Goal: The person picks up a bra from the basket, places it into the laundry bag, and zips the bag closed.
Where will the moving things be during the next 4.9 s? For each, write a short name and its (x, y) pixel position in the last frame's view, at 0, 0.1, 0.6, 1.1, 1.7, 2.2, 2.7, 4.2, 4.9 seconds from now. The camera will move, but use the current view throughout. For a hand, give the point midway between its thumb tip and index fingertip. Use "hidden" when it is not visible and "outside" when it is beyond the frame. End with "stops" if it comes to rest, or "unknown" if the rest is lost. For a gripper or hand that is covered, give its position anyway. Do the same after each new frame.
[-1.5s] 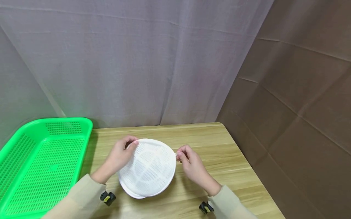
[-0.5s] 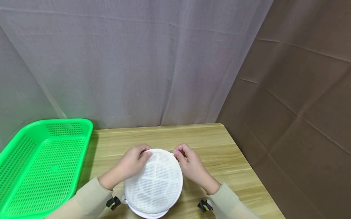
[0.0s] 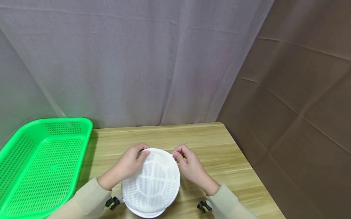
white mesh laundry bag: (151, 182) (149, 180) (148, 180) (145, 176) (151, 183) (149, 186) (147, 184) (151, 187) (148, 182)
left hand: (155, 151) (154, 150) (152, 149) (148, 147) (159, 153) (158, 157) (155, 154) (159, 159) (153, 153)

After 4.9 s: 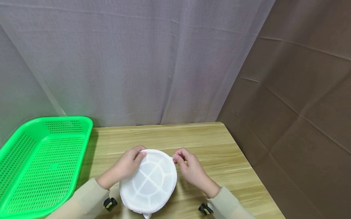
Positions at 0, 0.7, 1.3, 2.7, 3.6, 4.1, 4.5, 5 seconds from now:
left hand: (153, 152) (160, 158) (157, 155) (160, 157) (155, 154) (162, 158) (159, 156) (155, 153)

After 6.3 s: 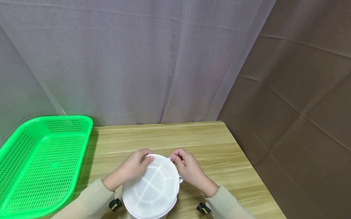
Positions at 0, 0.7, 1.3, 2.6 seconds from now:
left hand: (160, 158) (157, 155) (153, 152) unknown

